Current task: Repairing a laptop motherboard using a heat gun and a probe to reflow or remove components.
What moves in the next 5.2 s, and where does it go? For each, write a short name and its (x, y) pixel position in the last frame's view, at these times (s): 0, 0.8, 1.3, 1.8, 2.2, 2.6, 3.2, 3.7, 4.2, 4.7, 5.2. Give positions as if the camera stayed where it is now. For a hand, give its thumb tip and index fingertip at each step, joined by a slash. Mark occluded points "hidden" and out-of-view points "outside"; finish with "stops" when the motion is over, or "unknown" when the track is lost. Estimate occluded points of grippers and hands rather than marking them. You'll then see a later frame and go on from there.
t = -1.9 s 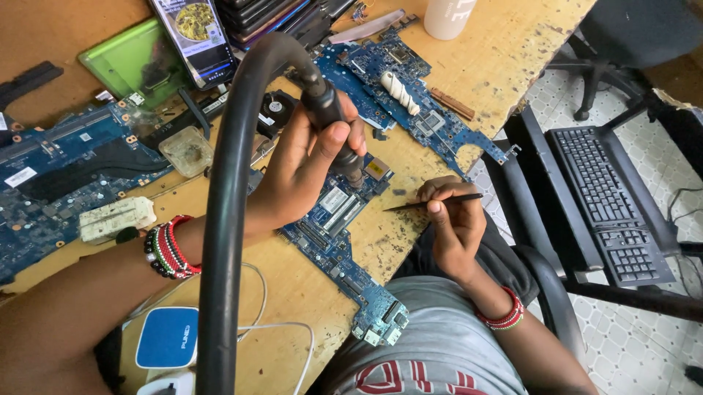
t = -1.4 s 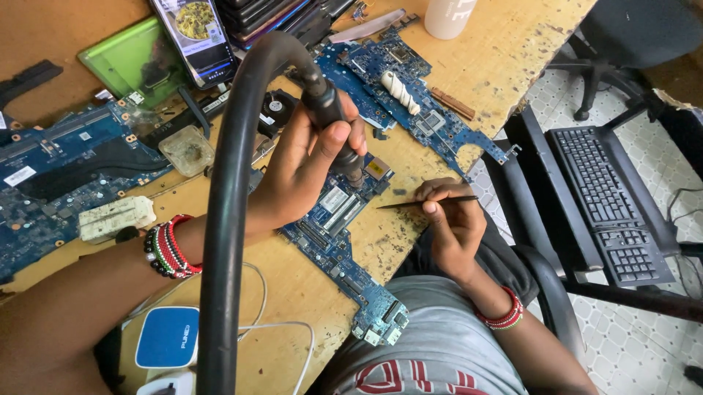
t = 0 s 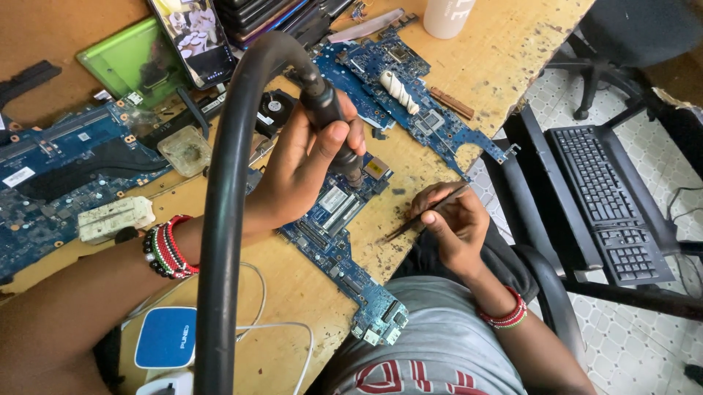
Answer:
black tweezers: (427, 212) (424, 226) (433, 215) (429, 199) (423, 199) (407, 184) (427, 199) (436, 203) (431, 209) stops
right hand: (425, 216)/(433, 204) (428, 224)/(434, 216) (431, 211)/(441, 208) (434, 200)/(433, 197) (417, 203)/(425, 195) (405, 186)/(407, 187) (421, 200)/(422, 195) (428, 202)/(424, 195) (420, 208)/(426, 203) stops

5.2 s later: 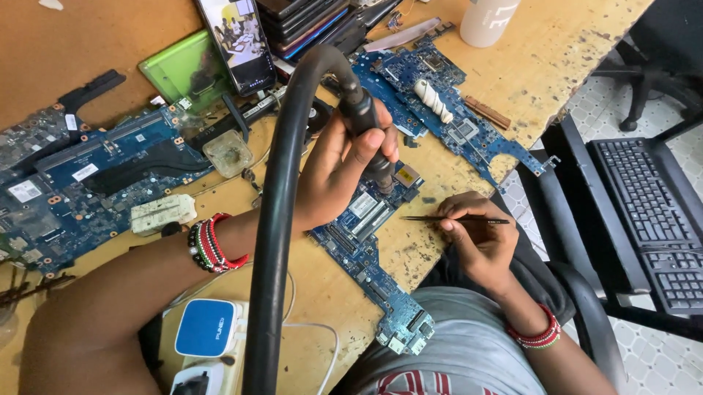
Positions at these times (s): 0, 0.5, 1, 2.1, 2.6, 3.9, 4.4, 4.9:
black hot air gun with hose: (361, 114) (355, 110) (356, 109) (349, 112) (350, 114) (353, 116) (350, 114) (346, 116)
black tweezers: (455, 219) (453, 218) (458, 215) (458, 218) (461, 214) (481, 207) (473, 206) (473, 211)
left hand: (378, 138)/(387, 131) (372, 133)/(382, 127) (372, 134)/(382, 126) (368, 135)/(379, 130) (367, 137)/(378, 128) (365, 131)/(375, 123) (363, 131)/(374, 121) (366, 132)/(374, 134)
right hand: (446, 219)/(449, 217) (444, 217)/(445, 215) (449, 214)/(451, 214) (453, 217)/(459, 216) (452, 210)/(461, 212) (484, 204)/(484, 207) (480, 204)/(479, 208) (478, 211)/(479, 212)

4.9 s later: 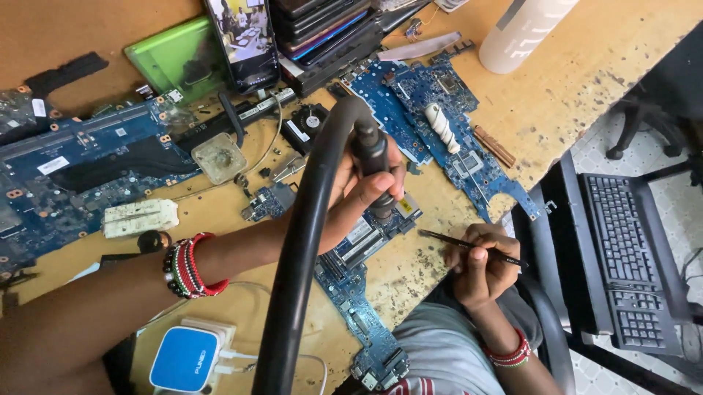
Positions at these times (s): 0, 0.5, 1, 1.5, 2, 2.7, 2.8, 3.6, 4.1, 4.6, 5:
black hot air gun with hose: (371, 156) (379, 162) (380, 158) (384, 162) (378, 160) (383, 163) stops
black tweezers: (475, 248) (475, 248) (475, 240) (460, 257) (465, 258) (471, 251) (468, 250) (468, 257) stops
left hand: (392, 181)/(396, 175) (396, 187)/(400, 178) (400, 187)/(404, 175) (397, 191)/(407, 175) (395, 189)/(403, 174) (400, 195)/(407, 180) stops
right hand: (480, 250)/(480, 249) (481, 250)/(478, 244) (477, 237)/(477, 235) (454, 260)/(466, 257) (461, 259)/(470, 255) (464, 252)/(474, 249) (460, 252)/(471, 250) stops

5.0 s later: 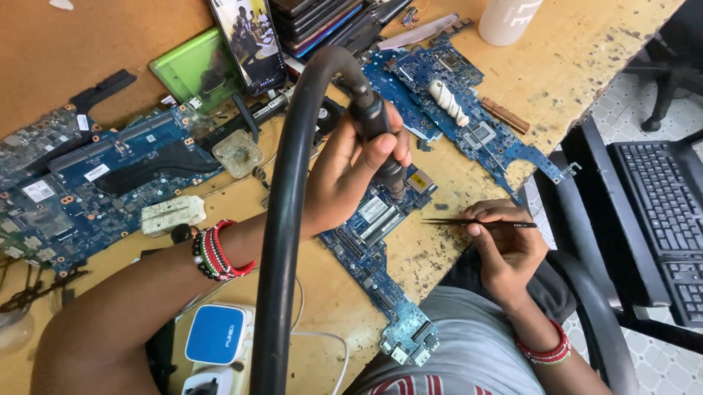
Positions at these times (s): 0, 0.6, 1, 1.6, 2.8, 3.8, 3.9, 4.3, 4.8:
black hot air gun with hose: (371, 117) (370, 118) (371, 118) (371, 117) (365, 112) (361, 109) stops
black tweezers: (479, 223) (481, 221) (480, 219) (483, 218) (476, 207) (481, 210) (481, 209) (481, 217) (484, 218)
left hand: (389, 143)/(397, 133) (388, 143)/(397, 133) (388, 143)/(399, 133) (387, 142)/(398, 132) (381, 135)/(393, 123) stops
right hand: (472, 225)/(482, 221) (475, 223)/(484, 221) (475, 221)/(484, 219) (478, 218)/(486, 217) (463, 206)/(471, 205) (459, 206)/(475, 202) (460, 206)/(475, 202) (464, 216)/(480, 215) (469, 217)/(484, 220)

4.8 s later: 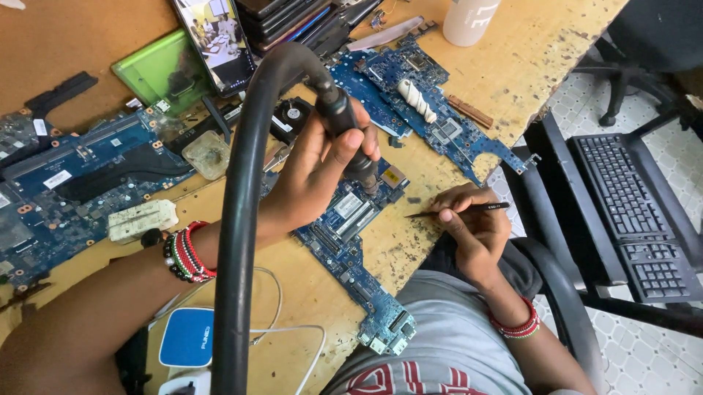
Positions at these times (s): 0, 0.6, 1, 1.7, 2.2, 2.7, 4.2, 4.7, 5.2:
black tweezers: (457, 211) (454, 219) (464, 210) (462, 213) (465, 214) (462, 214) (465, 206) (451, 190) (443, 193)
right hand: (443, 211)/(457, 212) (440, 217)/(454, 219) (450, 210)/(467, 214) (448, 214)/(463, 217) (450, 213)/(466, 218) (448, 215)/(464, 218) (448, 205)/(462, 208) (434, 187)/(441, 187) (434, 195)/(431, 194)

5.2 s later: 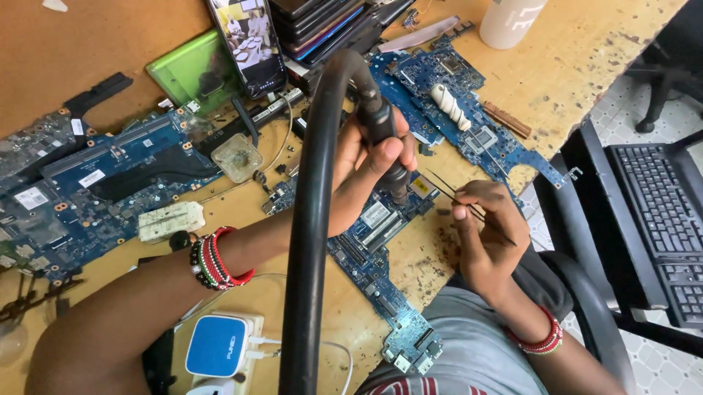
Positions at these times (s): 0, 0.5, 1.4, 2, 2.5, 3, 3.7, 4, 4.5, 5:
black tweezers: (470, 207) (465, 224) (463, 228) (456, 228) stops
right hand: (461, 209)/(458, 207) (460, 229)/(458, 221) (459, 227)/(458, 226) (453, 231)/(449, 230) (450, 231)/(447, 229) stops

